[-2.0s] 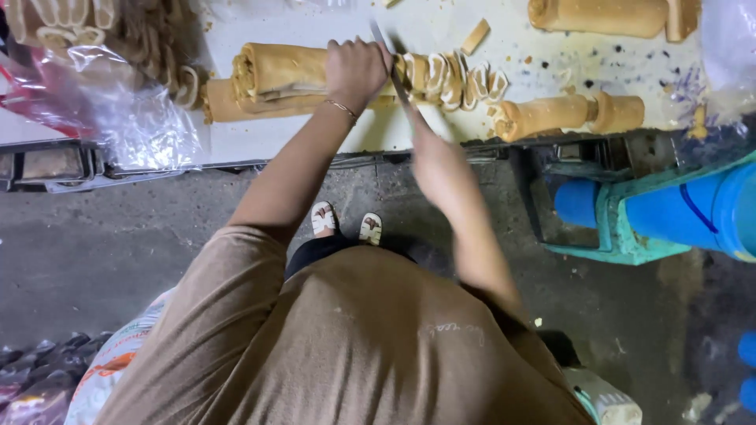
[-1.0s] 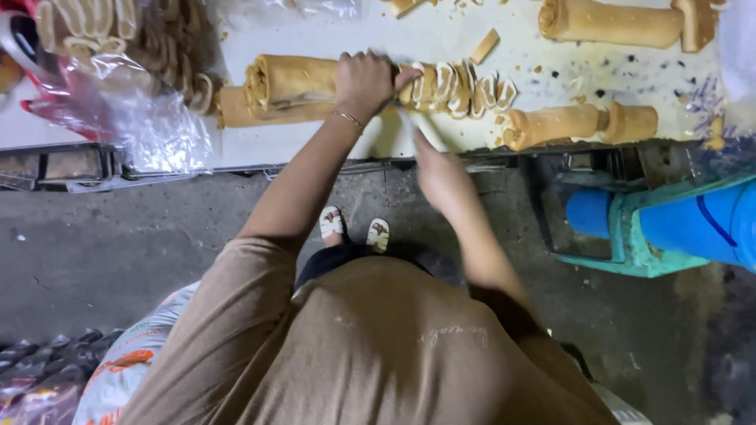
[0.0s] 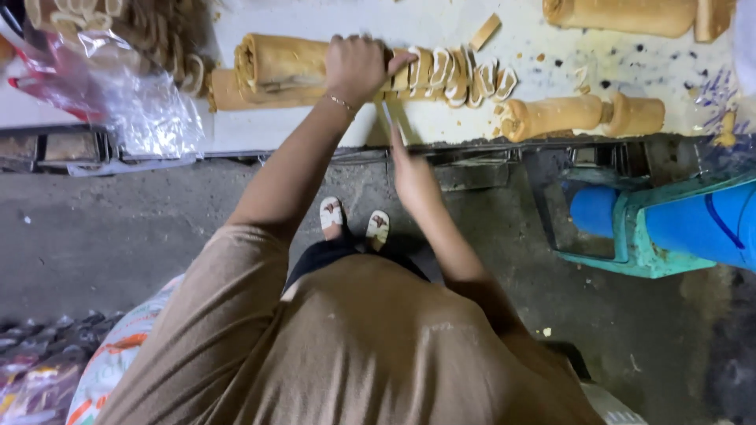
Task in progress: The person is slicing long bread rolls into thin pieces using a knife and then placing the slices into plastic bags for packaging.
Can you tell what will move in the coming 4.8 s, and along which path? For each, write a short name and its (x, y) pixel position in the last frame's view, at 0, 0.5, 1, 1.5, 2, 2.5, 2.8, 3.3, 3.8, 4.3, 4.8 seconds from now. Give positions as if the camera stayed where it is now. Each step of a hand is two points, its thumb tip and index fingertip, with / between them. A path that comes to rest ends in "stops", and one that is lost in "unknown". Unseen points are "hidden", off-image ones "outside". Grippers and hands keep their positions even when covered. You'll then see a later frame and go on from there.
long knife with green handle: (387, 113) (391, 137) (389, 116) (382, 121) (371, 94) (372, 111) (365, 88) (371, 93) (384, 162) (370, 113) (365, 95)
left hand: (416, 57)/(367, 73) (418, 52)/(365, 72) (372, 39)/(354, 71) (379, 45)/(356, 70) (399, 59)/(353, 71) (397, 59)/(350, 69) (397, 57)/(349, 75) (400, 57)/(353, 72) (399, 57)/(348, 68) (361, 36)/(349, 61) (374, 49)/(349, 57)
right hand: (395, 156)/(395, 122) (409, 204)/(399, 167) (397, 187)/(405, 152) (399, 170)/(402, 134) (389, 128)/(380, 105) (382, 145)/(379, 112) (381, 137)/(371, 96) (382, 149)/(376, 112) (403, 218)/(395, 181) (379, 187)/(383, 151) (381, 149)/(379, 117)

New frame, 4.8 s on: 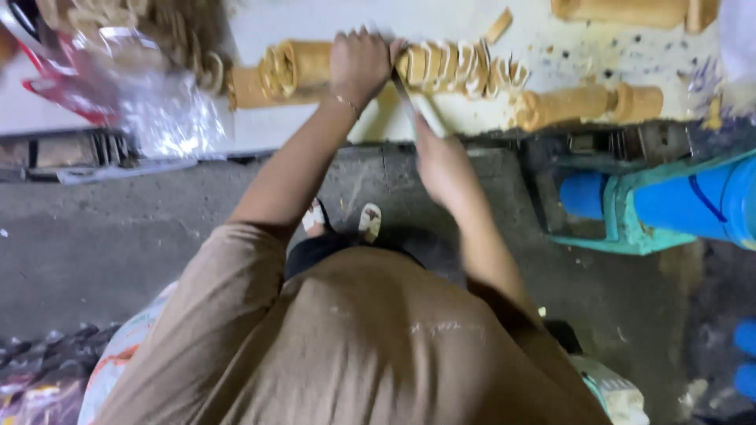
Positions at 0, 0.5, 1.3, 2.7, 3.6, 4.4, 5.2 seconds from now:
long knife with green handle: (405, 97) (395, 98) (388, 103) (387, 78) (393, 114) (381, 120) (403, 179)
left hand: (402, 52)/(374, 59) (417, 63)/(369, 70) (418, 62)/(370, 73) (370, 51)/(357, 61) (403, 60)/(350, 66) (401, 56)/(352, 73) (396, 54)/(356, 61)
right hand: (422, 149)/(416, 118) (407, 130)/(398, 97) (398, 147)/(396, 114) (403, 122)/(399, 89) (414, 163)/(405, 126) (394, 162)/(389, 130) (431, 241)/(424, 202)

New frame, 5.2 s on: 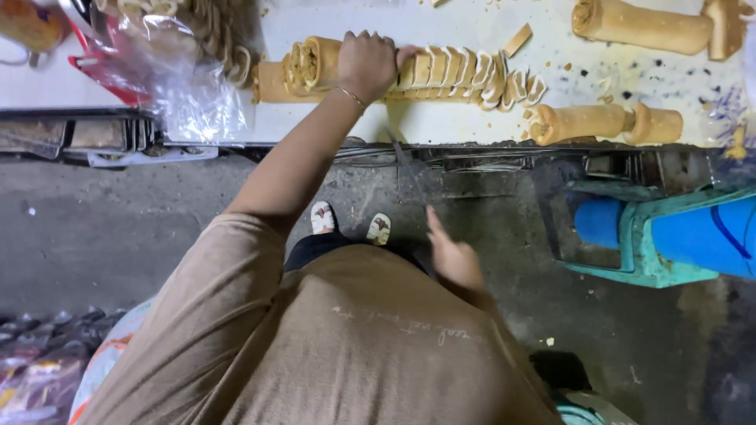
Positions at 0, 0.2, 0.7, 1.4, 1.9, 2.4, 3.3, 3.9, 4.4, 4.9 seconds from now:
long knife with green handle: (413, 177) (420, 115) (382, 62) (378, 73) (391, 109) (390, 121) (405, 173) (360, 50) (366, 84) (379, 118)
left hand: (416, 55)/(377, 61) (388, 47)/(360, 61) (382, 51)/(365, 66) (405, 57)/(361, 57) (406, 58)/(362, 70) (406, 58)/(361, 74) (403, 54)/(360, 59) (363, 52)/(350, 58) (391, 63)/(350, 62) (396, 66)/(347, 68)
right hand: (436, 241)/(432, 201) (430, 201)/(437, 165) (398, 109)/(397, 80) (393, 106)/(384, 78) (406, 153)/(402, 124) (402, 174)/(400, 141) (428, 237)/(424, 199) (370, 99)/(373, 61) (382, 125)/(376, 92) (395, 158)/(390, 128)

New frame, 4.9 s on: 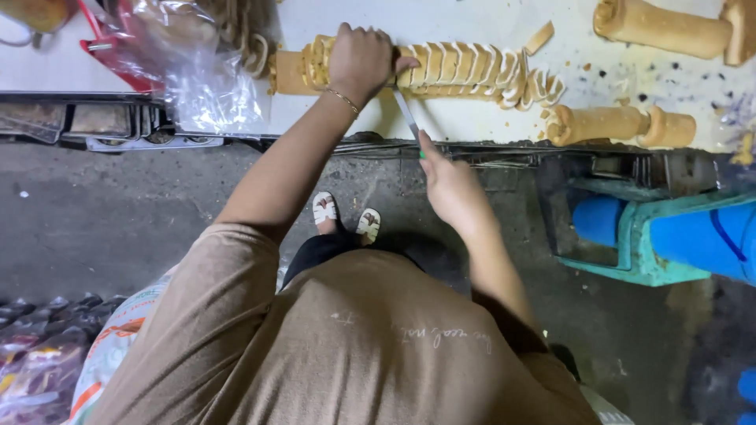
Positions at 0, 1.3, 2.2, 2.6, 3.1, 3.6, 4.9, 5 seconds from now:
long knife with green handle: (408, 116) (387, 104) (379, 61) (376, 72) (380, 86) (389, 112) (386, 105) (377, 84)
left hand: (421, 61)/(369, 61) (420, 60)/(370, 69) (375, 54)/(364, 66) (400, 57)/(363, 35) (408, 53)/(357, 59) (408, 54)/(356, 69) (362, 34)/(353, 58) (363, 33)/(353, 53)
right hand: (422, 157)/(417, 126) (393, 143)/(390, 111) (398, 133)/(395, 94) (404, 123)/(385, 75) (397, 119)/(390, 95) (408, 168)/(405, 134) (396, 184)/(405, 144) (388, 155)/(395, 112)

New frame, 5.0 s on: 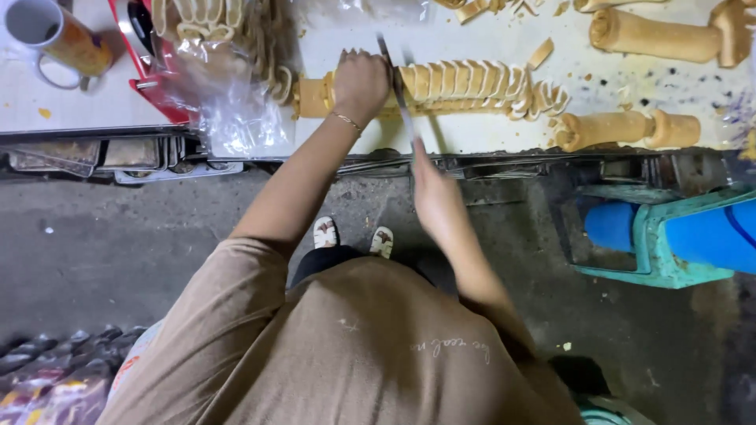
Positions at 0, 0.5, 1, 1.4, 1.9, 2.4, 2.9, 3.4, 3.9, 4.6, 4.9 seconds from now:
long knife with green handle: (403, 104) (390, 75) (397, 114) (398, 124) (401, 138) (389, 133) (419, 194) (383, 82) (379, 88) (386, 127) (390, 137)
left hand: (383, 60)/(373, 78) (385, 69)/(380, 71) (413, 72)/(369, 57) (411, 66)/(375, 82) (410, 67)/(374, 93) (409, 66)/(374, 96) (382, 52)/(379, 67) (374, 61)/(360, 45) (385, 62)/(367, 49) (391, 66)/(367, 52) (389, 60)/(370, 54)
right hand: (415, 168)/(420, 129) (406, 129)/(397, 94) (412, 140)/(405, 115) (411, 152)/(404, 119) (416, 188)/(413, 155) (402, 179)/(399, 150) (443, 251)/(443, 218) (392, 148)/(396, 111) (392, 125)/(383, 99) (403, 173)/(399, 139) (408, 178)/(402, 153)

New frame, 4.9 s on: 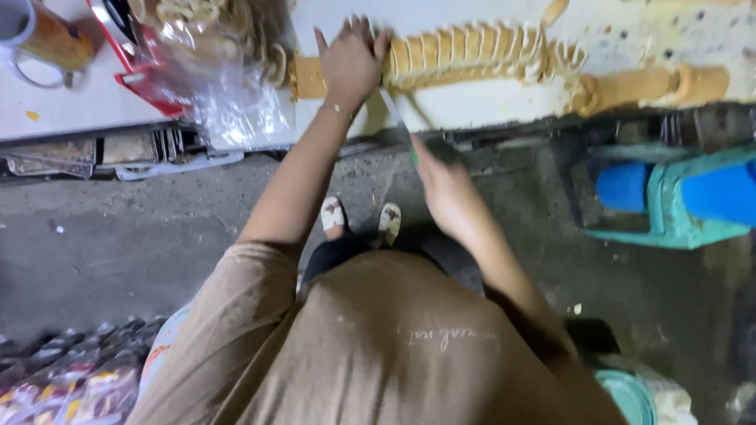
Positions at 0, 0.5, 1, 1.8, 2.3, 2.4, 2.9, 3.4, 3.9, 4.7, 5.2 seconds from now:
long knife with green handle: (396, 116) (394, 128) (388, 124) (388, 95) (367, 58) (387, 103) (387, 112) (380, 111) (371, 107) (375, 127) (393, 173)
left hand: (388, 28)/(367, 23) (385, 24)/(368, 28) (386, 24)/(370, 35) (359, 32)/(353, 4) (358, 36)/(343, 3) (359, 34)/(344, 4) (358, 35)/(346, 6) (356, 36)/(344, 10) (355, 37)/(346, 9) (355, 35)/(349, 9) (355, 39)/outside
right hand: (418, 158)/(410, 131) (415, 179)/(413, 143) (403, 181)/(400, 147) (409, 184)/(415, 147) (392, 117)/(385, 80) (414, 161)/(408, 125) (414, 165)/(407, 129) (402, 160)/(395, 120) (387, 146)/(378, 112) (390, 182)/(388, 146) (420, 235)/(418, 206)

